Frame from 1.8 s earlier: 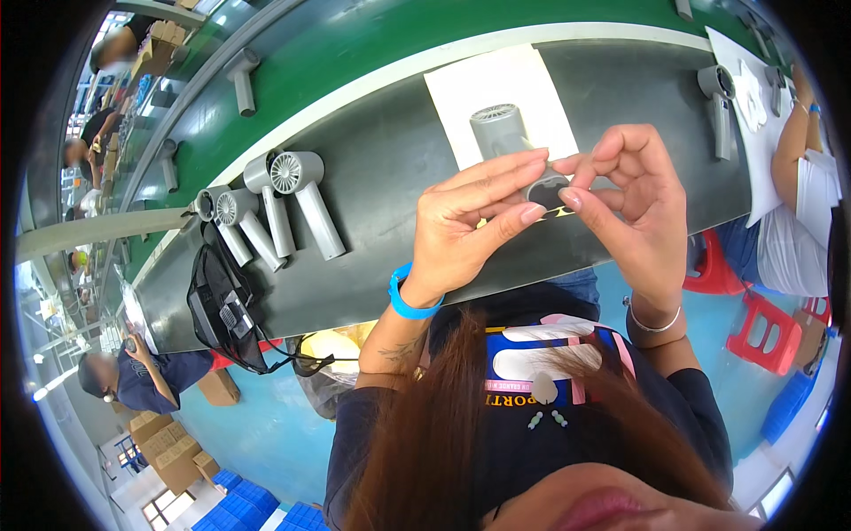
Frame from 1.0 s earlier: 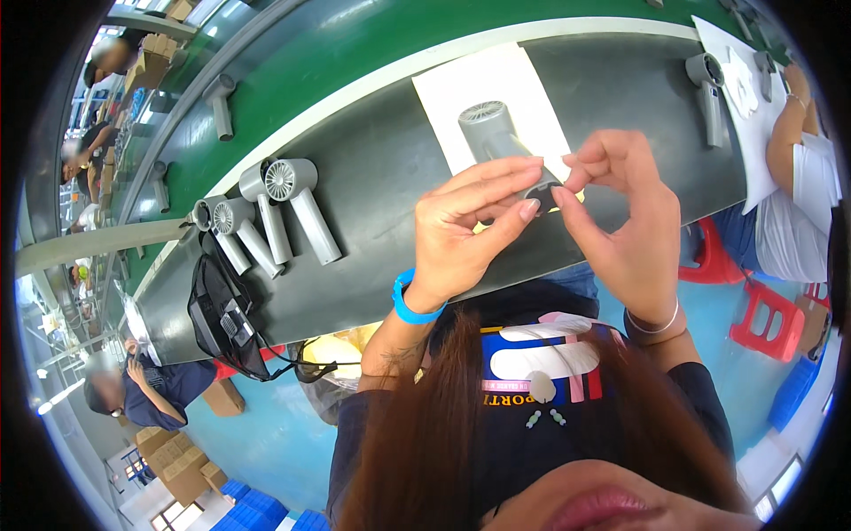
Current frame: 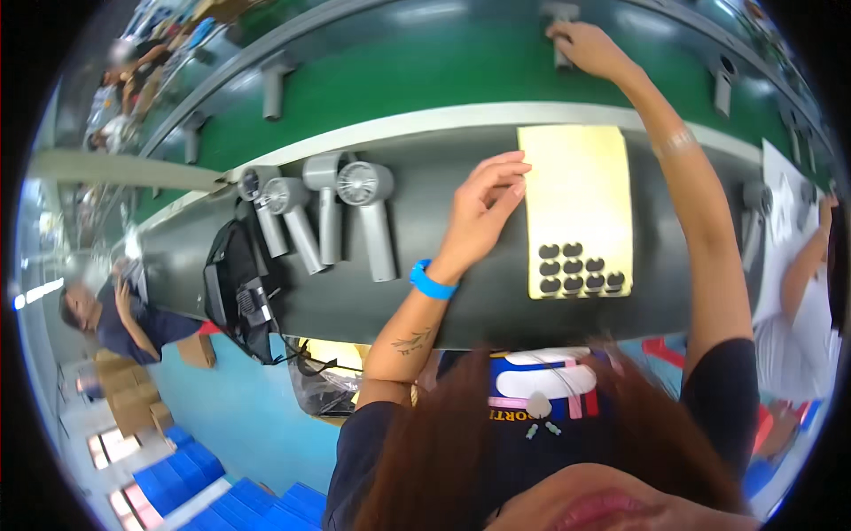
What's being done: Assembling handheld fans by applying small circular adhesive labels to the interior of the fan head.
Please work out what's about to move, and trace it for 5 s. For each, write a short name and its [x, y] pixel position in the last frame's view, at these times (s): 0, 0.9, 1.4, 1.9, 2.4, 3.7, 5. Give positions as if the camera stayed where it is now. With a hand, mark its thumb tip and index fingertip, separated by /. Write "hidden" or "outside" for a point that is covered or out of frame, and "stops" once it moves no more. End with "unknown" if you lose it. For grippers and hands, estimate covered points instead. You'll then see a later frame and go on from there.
grey handheld fan: [561, 35] [544, 36] stops
grey handheld fan: [723, 82] [723, 82] [723, 82] [723, 82] [674, 56] [580, 255] [583, 247]
round black adhesive label: hidden [564, 240] [566, 236] [713, 81] [613, 7] [607, 288] [600, 289]
left hand: [522, 191]/[528, 171] [560, 274]/[562, 205] [556, 278]/[557, 206] [559, 278]/[559, 204] [554, 255]/[554, 202] [575, 286]/[589, 245] [583, 298]/[598, 257]
right hand: [553, 42]/[547, 31] [576, 242]/[582, 234] [588, 234]/[592, 225] [686, 80]/[710, 81] [638, 53]/[623, 14] [623, 290]/[646, 258] [616, 292]/[655, 254]

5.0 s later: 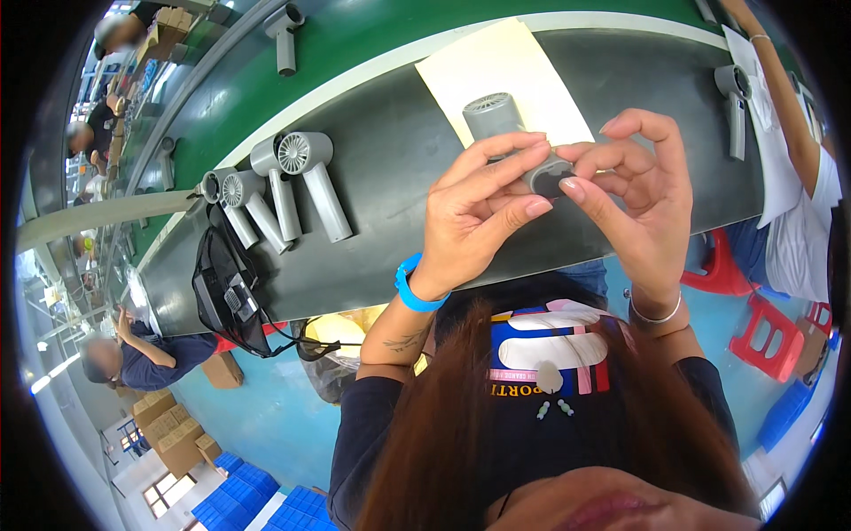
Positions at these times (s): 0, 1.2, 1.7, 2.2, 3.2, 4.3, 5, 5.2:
grey handheld fan: [505, 131] [511, 129] [507, 133] [487, 123] outside outside stops
grey handheld fan: [735, 106] [735, 106] [735, 106] [735, 106] [735, 106] [676, 90] [420, 161] [450, 146]
round black adhesive label: [552, 183] [566, 179] [574, 181] hidden hidden hidden hidden hidden
left hand: [542, 203]/[544, 149] [552, 192]/[556, 151] [557, 196]/[563, 161] [487, 187]/[486, 158] [470, 176]/[479, 157] [513, 173]/[512, 140] [423, 118]/[437, 114] [452, 106]/[469, 111]
right hand: [572, 182]/[607, 126] [593, 182]/[630, 120] [599, 178]/[636, 124] [500, 170]/[480, 140] outside [698, 104]/[710, 76] [540, 159]/[530, 128] [517, 155]/[518, 144]

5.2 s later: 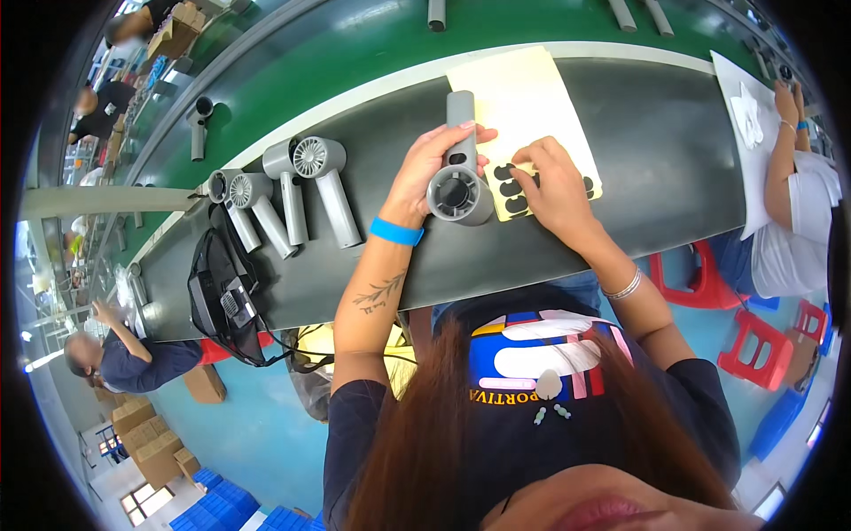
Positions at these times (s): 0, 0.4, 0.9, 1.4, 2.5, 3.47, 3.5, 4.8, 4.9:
grey handheld fan: [460, 162] [463, 165] [490, 131] [494, 159] [501, 164] [511, 162] [511, 162] [482, 176] [478, 176]
round black adhesive label: hidden [531, 174] [585, 145] [531, 186] [530, 198] [547, 201] [547, 201] [507, 202] [496, 202]
left hand: [465, 124]/[479, 130] [470, 128]/[482, 134] [490, 143]/[476, 96] [506, 201]/[510, 159] [516, 211]/[525, 171] [530, 216]/[533, 179] [530, 216]/[534, 179] [496, 205]/[502, 179] [486, 198]/[496, 178]
right hand: [521, 173]/[522, 163] [518, 172]/[521, 167] [599, 146]/[621, 119] [553, 179]/[575, 146] [554, 192]/[580, 159] [572, 196]/[599, 149] [571, 196]/[600, 150] [539, 158]/[522, 141] [510, 166]/[483, 156]

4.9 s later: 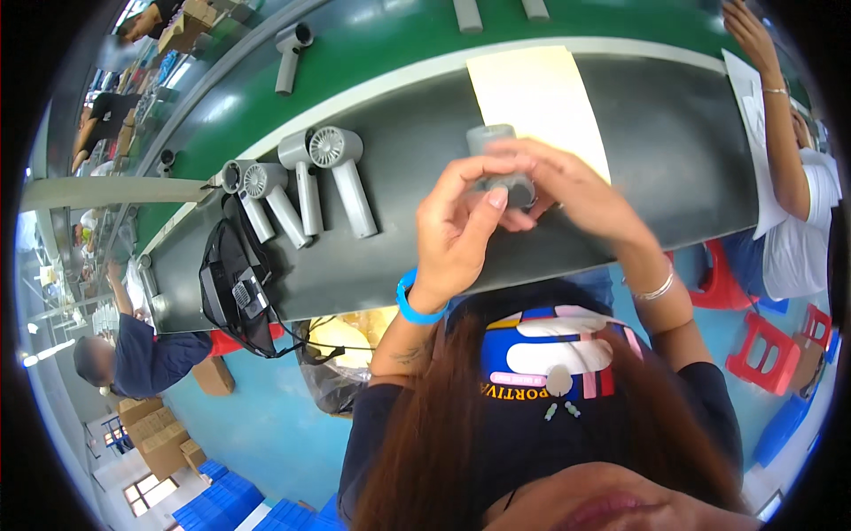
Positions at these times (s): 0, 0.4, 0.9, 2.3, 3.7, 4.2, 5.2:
grey handheld fan: [500, 162] [506, 91] outside [365, 26] stops
grey handheld fan: [467, 13] [467, 13] [467, 13] [534, 116] [543, 130] [542, 132] [444, 119]
round black adhesive label: hidden hidden [566, 187] [566, 182] [573, 175] [567, 112] [500, 103]
left hand: [504, 189]/[513, 170] [538, 192]/[547, 166] [436, 35]/[405, 39] [548, 141]/[535, 101] [557, 186]/[559, 139] [552, 179]/[550, 139] [470, 206]/[471, 181]
right hand: [526, 158]/[499, 149] [523, 116]/[498, 104] outside [582, 180]/[586, 176] [601, 164]/[620, 135] [586, 160]/[623, 96] [528, 172]/[552, 107]

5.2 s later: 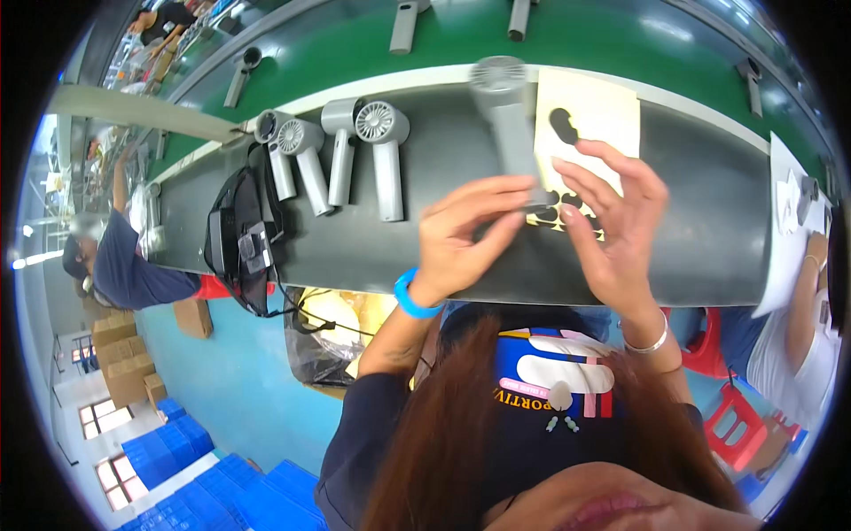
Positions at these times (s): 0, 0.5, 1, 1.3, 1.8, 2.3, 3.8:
grey handheld fan: [509, 126] [418, 143] stops
grey handheld fan: [406, 23] [406, 23] [390, 8] [542, 107] [607, 179] [618, 180] [618, 187]
round black adhesive label: [564, 126] [632, 128] [651, 157] [664, 177] [672, 213] [633, 179] [623, 232]
left hand: [510, 218]/[519, 195] [408, 109]/[397, 98] outside [548, 107]/[536, 65] [594, 215]/[604, 177] [602, 237]/[612, 193] [600, 235]/[616, 197]
right hand: [578, 203]/[621, 151] [630, 174]/[652, 145] [664, 189]/[681, 165] [663, 203]/[686, 173] [684, 226]/[713, 195] [632, 216]/[685, 166] [644, 237]/[681, 189]

